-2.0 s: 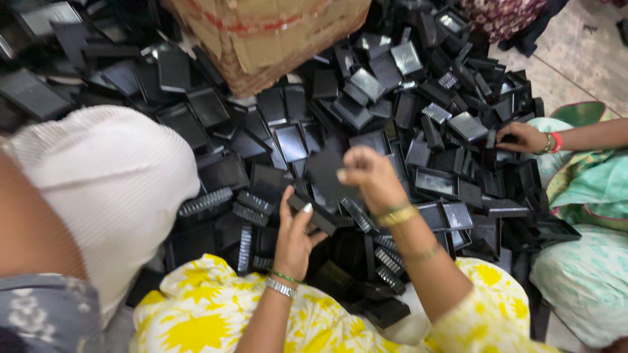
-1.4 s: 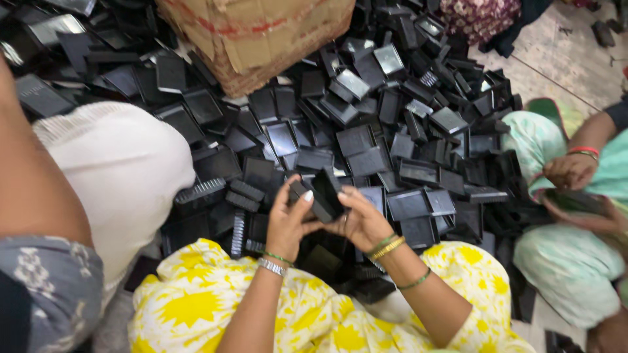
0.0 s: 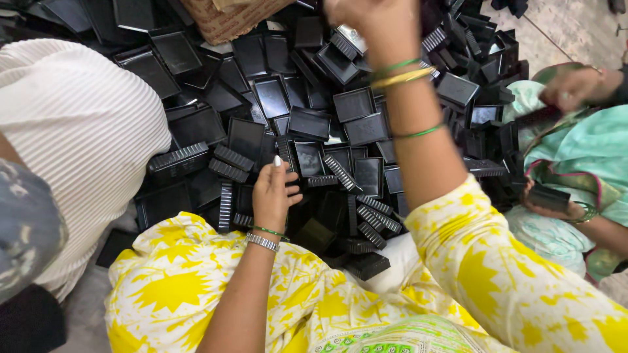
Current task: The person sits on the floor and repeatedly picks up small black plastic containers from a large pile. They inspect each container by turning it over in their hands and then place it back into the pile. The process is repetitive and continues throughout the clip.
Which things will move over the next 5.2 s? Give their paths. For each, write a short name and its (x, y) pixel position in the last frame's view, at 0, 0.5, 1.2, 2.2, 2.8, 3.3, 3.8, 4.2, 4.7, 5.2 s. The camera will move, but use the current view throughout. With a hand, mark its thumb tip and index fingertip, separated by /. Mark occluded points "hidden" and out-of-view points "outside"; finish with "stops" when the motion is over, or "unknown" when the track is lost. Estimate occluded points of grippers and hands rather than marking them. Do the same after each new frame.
black plastic container half: hidden (295, 154) (290, 184) (295, 169) (299, 173) hidden hidden hidden hidden hidden
ribbed black plastic container half: hidden hidden (369, 61) (313, 153) (310, 167) hidden hidden hidden hidden hidden
ribbed black plastic container half: hidden hidden hidden hidden hidden hidden hidden hidden (294, 85) (332, 183)
left hand: (277, 163)/(287, 166) (291, 171)/(275, 157) (264, 165)/(278, 152) (293, 163)/(278, 143) (281, 162)/(283, 149) (263, 159)/(274, 152) (279, 169)/(282, 164) (289, 176)/(288, 169) (289, 175)/(288, 168) (271, 165)/(276, 153)
right hand: (340, 9)/(339, 10) (313, 168)/(311, 161) (335, 91)/(350, 75) (328, 172)/(321, 146) (316, 184)/(308, 173) (331, 30)/(328, 34) (294, 138)/(282, 114) (299, 148)/(288, 116) (295, 78)/(295, 75) (330, 159)/(319, 155)

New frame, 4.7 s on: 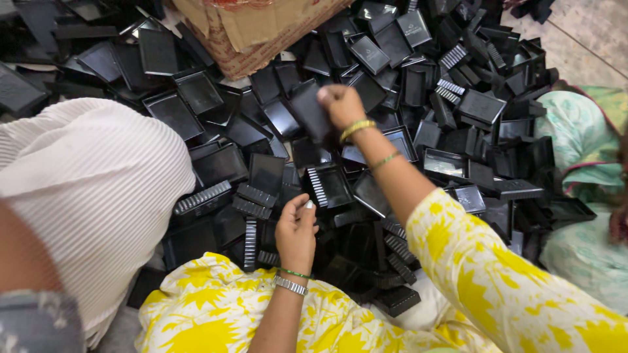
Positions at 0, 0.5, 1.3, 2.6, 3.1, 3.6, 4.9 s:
black plastic container half: hidden (316, 192) (333, 212) hidden hidden hidden hidden
ribbed black plastic container half: (312, 112) (357, 212) (337, 191) hidden hidden hidden hidden
black plastic container half: hidden hidden hidden hidden (318, 153) (313, 210) (316, 203)
left hand: (311, 205)/(310, 197) (294, 199)/(297, 184) (329, 205)/(316, 181) (289, 193)/(298, 184) (300, 199)/(301, 188) (286, 195)/(291, 181) (324, 199)/(308, 173)
right hand: (312, 105)/(313, 101) (353, 188)/(341, 183) (356, 209)/(343, 194) (343, 58)/(341, 50) (331, 152)/(333, 156) (291, 142)/(287, 129) (334, 225)/(329, 193)

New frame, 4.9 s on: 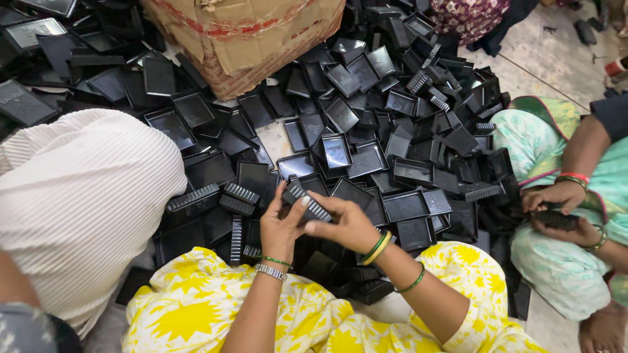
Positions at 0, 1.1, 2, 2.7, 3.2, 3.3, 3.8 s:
black plastic container half: hidden (333, 147) (293, 201) (308, 205) (314, 205) (314, 210) (315, 214)
ribbed black plastic container half: hidden hidden (315, 208) (330, 192) (323, 199) (323, 203) (321, 208)
left hand: (304, 200)/(290, 179) (295, 207)/(295, 201) (298, 209)/(297, 203) (303, 201)/(295, 179) (307, 202)/(296, 178) (301, 202)/(294, 181) (306, 207)/(299, 189)
right hand: (313, 223)/(309, 196) (337, 155)/(343, 150) (330, 202)/(331, 198) (333, 212)/(329, 191) (324, 223)/(315, 195) (330, 219)/(316, 202) (328, 220)/(317, 196)

